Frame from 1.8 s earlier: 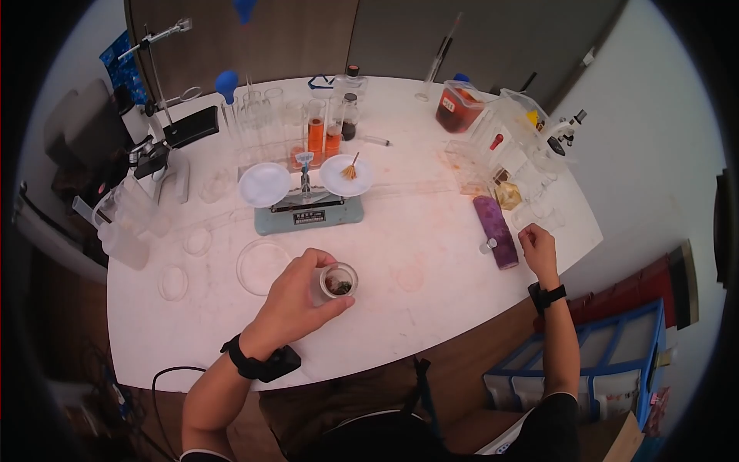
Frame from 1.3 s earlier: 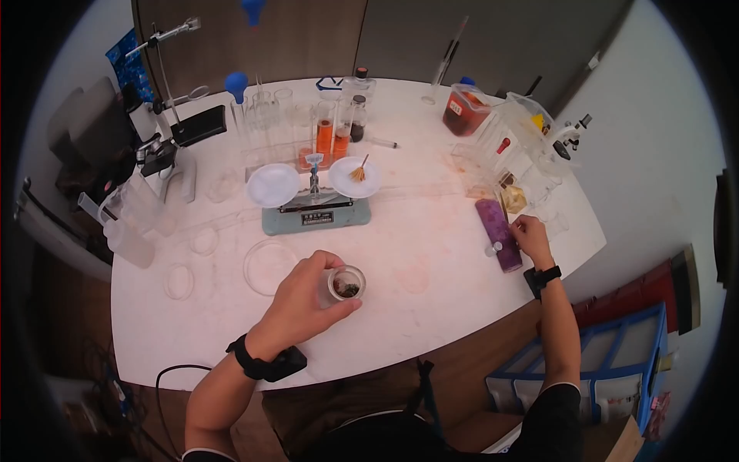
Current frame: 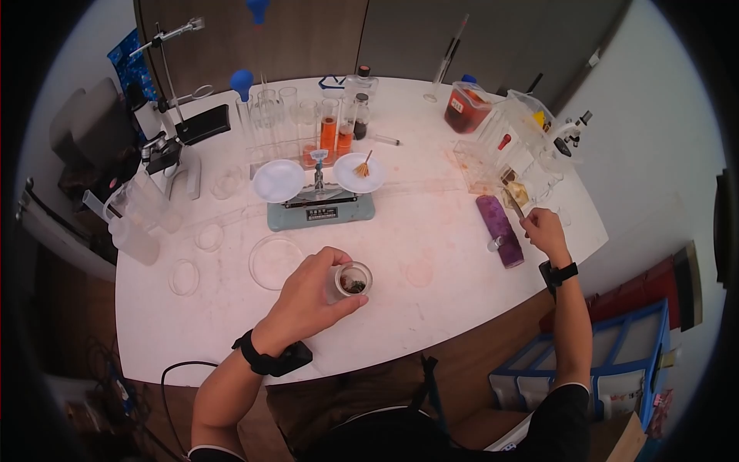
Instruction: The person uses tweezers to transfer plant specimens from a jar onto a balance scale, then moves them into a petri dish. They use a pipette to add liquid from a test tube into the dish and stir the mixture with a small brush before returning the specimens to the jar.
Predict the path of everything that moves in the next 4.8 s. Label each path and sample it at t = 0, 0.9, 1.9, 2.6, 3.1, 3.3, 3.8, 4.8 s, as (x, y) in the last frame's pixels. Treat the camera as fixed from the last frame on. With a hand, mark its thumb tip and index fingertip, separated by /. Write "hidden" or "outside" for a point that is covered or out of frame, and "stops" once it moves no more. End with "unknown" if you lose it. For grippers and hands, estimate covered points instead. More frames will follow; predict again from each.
curved metal tweezers: (517, 209) (561, 227) (331, 256) (429, 198) (414, 239) (403, 239) (381, 257) (387, 248)
left hand: (359, 299)/(347, 264) (363, 302)/(350, 261) (303, 251)/(324, 249) (312, 259)/(324, 253) (248, 243)/(262, 242) (256, 250)/(266, 247) (274, 257)/(281, 250) (270, 256)/(278, 249)
right hand: (524, 218)/(529, 228) (570, 254)/(567, 260) (385, 269)/(364, 252) (459, 198)/(437, 188) (415, 269)/(419, 244) (401, 270)/(411, 250) (377, 284)/(385, 270) (383, 271)/(392, 261)

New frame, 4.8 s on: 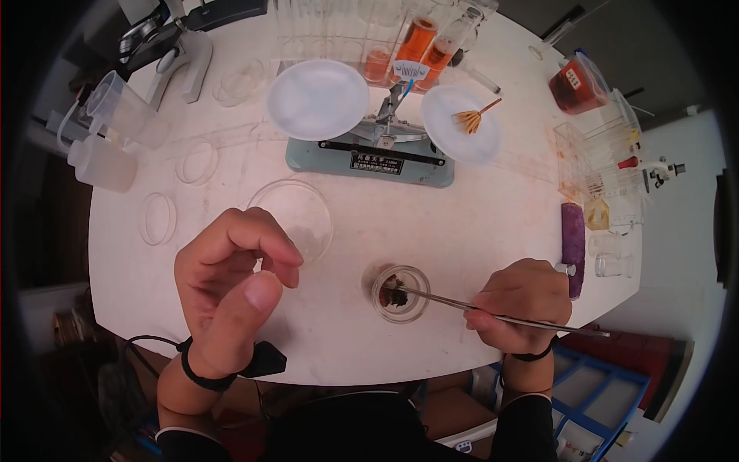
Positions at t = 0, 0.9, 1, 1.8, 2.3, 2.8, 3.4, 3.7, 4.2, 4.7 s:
curved metal tweezers: (497, 315) (470, 335) (474, 335) (540, 291) (565, 280) (431, 28) (436, 25) (662, 221) (568, 260) (542, 298)
small red pine cone: hidden hidden hidden (432, 271) (442, 246) (331, 85) (323, 98) stops
left hand: (267, 287)/(287, 255) (273, 287)/(293, 260) (276, 287)/(295, 258) (297, 280)/(305, 269) (298, 265)/(303, 266) (288, 269)/(299, 267) (283, 275)/(294, 273) (293, 281)/(304, 282) (253, 251)/(267, 254) (245, 247)/(255, 253)
right hand: (458, 314)/(479, 308) (430, 325)/(452, 312) (434, 323)/(456, 314) (557, 302)/(559, 276) (574, 283)/(581, 266) (352, 30)/(384, 42) (375, 16)/(422, 29) (692, 232)/(680, 214) (604, 284)/(585, 240) (545, 327)/(557, 271)

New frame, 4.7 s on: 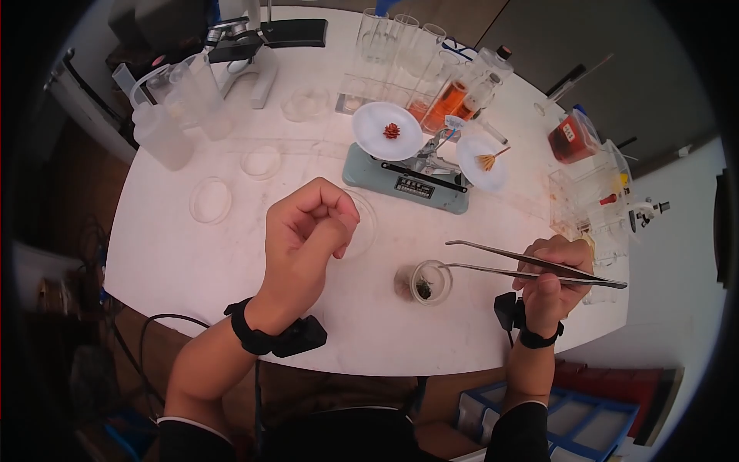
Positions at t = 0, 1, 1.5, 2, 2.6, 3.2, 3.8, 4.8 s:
curved metal tweezers: (537, 268) (509, 301) (507, 297) (524, 282) (550, 142) (486, 130) (556, 241) (499, 300)
dark brown pine cone: hidden hidden hidden (432, 285) (429, 138) (386, 144) stops
left hand: (343, 219)/(348, 225) (363, 212)/(349, 227) (359, 228)/(354, 230) (361, 232)/(356, 236) (361, 240)/(364, 244) (358, 241)/(364, 246) (368, 242)/(362, 247) (347, 206)/(340, 221)
right hand: (541, 283)/(545, 254) (476, 307)/(492, 291) (473, 298)/(487, 288) (512, 288)/(521, 278) (528, 130)/(532, 138) (444, 121)/(451, 125) (571, 235)/(566, 232) (464, 296)/(480, 292)

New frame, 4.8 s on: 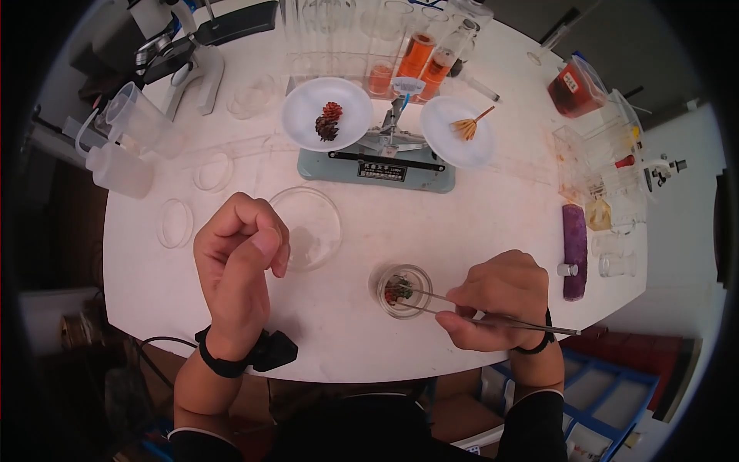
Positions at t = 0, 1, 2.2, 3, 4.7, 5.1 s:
curved metal tweezers: (485, 315) (519, 303) (566, 190) (567, 190) (484, 316) (491, 311)
small green pine cone: (402, 289) (406, 299) (470, 144) (460, 146) stops
left hand: (263, 229)/(266, 243) (271, 244)/(271, 255) (271, 251)/(272, 259) unknown
right hand: (440, 311)/(461, 307) (481, 299)/(496, 298) (572, 178)/(570, 187) (575, 182)/(571, 187) (429, 309)/(455, 310) (444, 303)/(464, 310)

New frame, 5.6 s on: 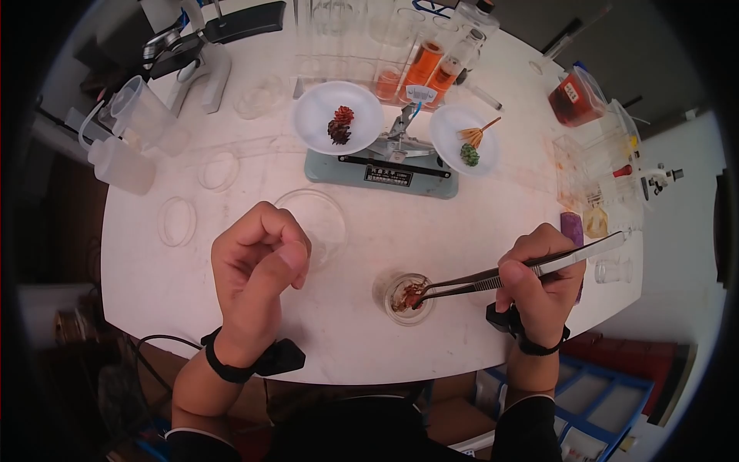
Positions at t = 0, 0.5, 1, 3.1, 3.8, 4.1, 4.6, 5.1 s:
curved metal tweezers: (520, 271) (516, 266) (526, 267) (588, 205) (574, 203) stops
reddish-orange pine cone: (412, 297) (413, 308) (419, 297) (483, 151) (483, 151) (481, 149) (487, 155) (485, 158)
right hand: (502, 264)/(510, 271) (506, 254)/(513, 265) (532, 254)/(534, 259) (597, 201)/(593, 203) (571, 196)/(573, 194) (565, 195)/(567, 194) (576, 199)/(576, 198) (576, 199)/(578, 196)

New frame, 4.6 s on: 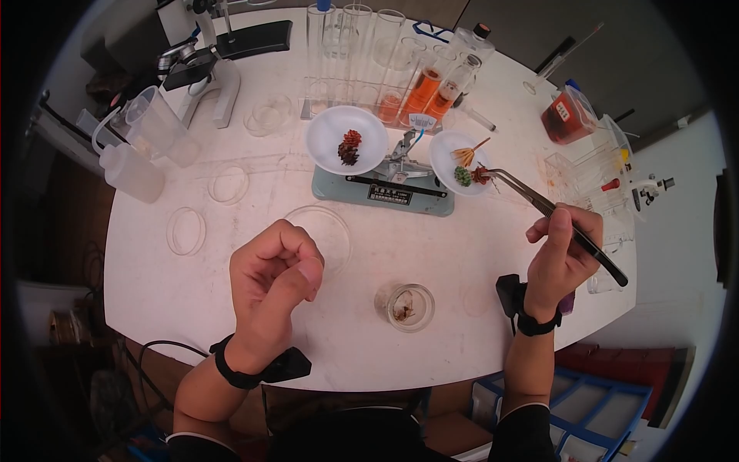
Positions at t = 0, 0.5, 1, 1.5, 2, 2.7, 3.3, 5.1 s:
curved metal tweezers: (561, 218) (561, 218) (560, 221) (572, 209) (547, 207) (536, 197) (474, 185) (557, 218)
reddish-orange pine cone: (480, 176) (478, 178) (478, 179) (487, 155) (456, 154) (411, 143) (364, 147) (368, 149)
right hand: (561, 213)/(561, 212) (561, 213)/(563, 210) (556, 212)/(557, 213) (579, 206)/(575, 208) (535, 194)/(539, 194) (523, 191)/(536, 184) (432, 176)/(446, 164) (550, 209)/(553, 209)

